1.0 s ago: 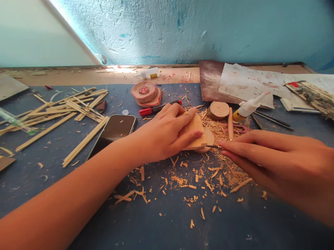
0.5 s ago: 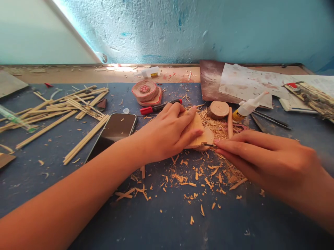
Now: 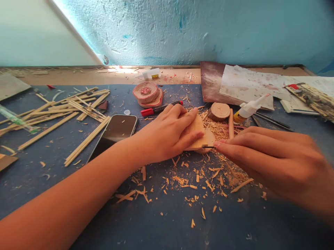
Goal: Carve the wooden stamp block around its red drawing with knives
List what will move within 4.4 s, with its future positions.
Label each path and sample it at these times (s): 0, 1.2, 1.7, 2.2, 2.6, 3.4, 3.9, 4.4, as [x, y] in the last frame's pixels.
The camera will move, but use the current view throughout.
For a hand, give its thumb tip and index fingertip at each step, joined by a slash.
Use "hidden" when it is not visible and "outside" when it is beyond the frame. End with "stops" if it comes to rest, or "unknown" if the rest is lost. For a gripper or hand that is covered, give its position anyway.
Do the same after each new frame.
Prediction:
wooden-handled carving knife: [210, 147] [211, 148] [237, 135] [235, 117] [232, 90] [215, 133] [247, 100] [264, 98]
left hand: [202, 134]/[198, 111] [203, 134]/[198, 111] [206, 145]/[197, 111] [204, 151]/[196, 104] [203, 149]/[197, 115] [202, 150]/[199, 112] [204, 151]/[198, 114] [202, 151]/[197, 123]
right hand: [234, 153]/[218, 151] [229, 154]/[217, 154] [251, 141]/[252, 145] unknown

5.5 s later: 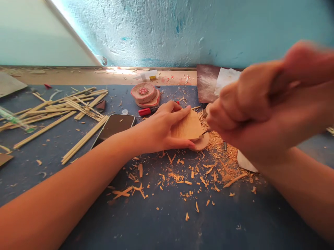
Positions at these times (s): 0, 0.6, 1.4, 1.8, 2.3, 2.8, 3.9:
wooden-handled carving knife: [208, 130] [258, 91] [257, 97] [251, 97] [233, 107] [245, 93] [205, 129]
left hand: [196, 149]/[193, 120] [196, 148]/[194, 119] [196, 149]/[193, 121] [196, 149]/[193, 119] [196, 148]/[192, 123] [197, 148]/[193, 112] [197, 149]/[193, 109]

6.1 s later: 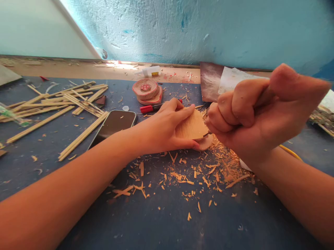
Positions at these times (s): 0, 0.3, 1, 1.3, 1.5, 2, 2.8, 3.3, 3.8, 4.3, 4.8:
wooden stamp block with red drawing: [191, 126] [191, 127] [190, 127] [190, 127] [190, 127] [189, 119] [173, 149] [169, 165] [173, 140] [162, 145] [165, 146]
wooden-handled carving knife: [262, 99] [255, 93] [264, 87] [261, 93] [257, 99] [258, 85] [212, 122] [236, 146] [205, 141] [188, 138] [207, 110]
plain round wood slice: [205, 142] [205, 142] [205, 142] [205, 142] [205, 142] [205, 142] [205, 142] [205, 142] [205, 142] [185, 157] [186, 160]
left hand: [200, 148]/[196, 117] [199, 149]/[197, 113] [199, 149]/[196, 118] [200, 149]/[196, 118] [200, 148]/[196, 112] [196, 142]/[191, 99] [193, 186]/[172, 135] [157, 161]/[180, 152] [171, 155]/[180, 129] [171, 163]/[175, 119] [175, 168]/[175, 127]

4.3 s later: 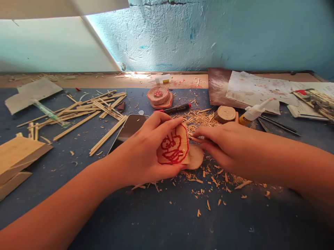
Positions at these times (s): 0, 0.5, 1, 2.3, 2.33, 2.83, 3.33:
wooden-handled carving knife: [197, 140] [214, 112] [209, 126] [238, 126] [218, 139] [209, 140] [209, 140]
left hand: [181, 161]/[185, 121] [185, 166]/[185, 129] [187, 166]/[187, 143] [187, 168]/[189, 146] stops
right hand: [206, 145]/[199, 142] [197, 112]/[214, 124] [183, 83]/[225, 147] [179, 101]/[239, 154] [179, 98]/[240, 154] [198, 104]/[233, 161] [198, 90]/[233, 161]

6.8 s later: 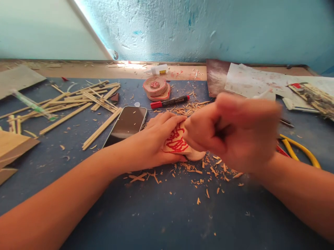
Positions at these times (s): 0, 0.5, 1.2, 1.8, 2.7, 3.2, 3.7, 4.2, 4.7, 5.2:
wooden stamp block with red drawing: [176, 139] [177, 138] [179, 137] [173, 132] [178, 131] [169, 121] [169, 124] [172, 126] stops
wooden-handled carving knife: [222, 125] [224, 124] [245, 103] [191, 105] [222, 149] [222, 149] [222, 149] [222, 149] hidden hidden
wooden-handled carving knife: hidden hidden hidden hidden [234, 129] [225, 101] [220, 117] [214, 138] [204, 142] [203, 141]
left hand: [188, 160]/[190, 131] [189, 160]/[192, 131] [186, 158]/[188, 130] [187, 164]/[191, 113] [192, 165]/[180, 108] [191, 147]/[167, 99] [190, 140]/[160, 107] [192, 140]/[161, 110] [188, 142]/[162, 109] [186, 140]/[162, 108]
right hand: [196, 97]/[240, 143] [193, 97]/[237, 145] [212, 83]/[242, 135] [195, 108]/[200, 117] [226, 121]/[231, 122] [220, 110]/[223, 113] unknown

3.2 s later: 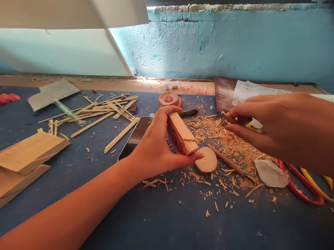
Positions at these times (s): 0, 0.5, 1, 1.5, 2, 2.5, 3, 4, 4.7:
wooden stamp block with red drawing: [182, 133] [181, 136] [184, 138] [185, 139] [185, 138] [186, 138] stops
wooden-handled carving knife: [232, 118] [228, 133] [223, 152] [214, 155] [214, 154] [221, 159] [220, 159] [214, 154] [217, 158]
left hand: [201, 158]/[181, 114] [200, 151]/[174, 121] [201, 151]/[175, 123] [198, 153]/[177, 123] [196, 151]/[176, 122] [193, 150]/[178, 122] [194, 150]/[178, 122] [193, 151]/[180, 122] [192, 153]/[181, 122]

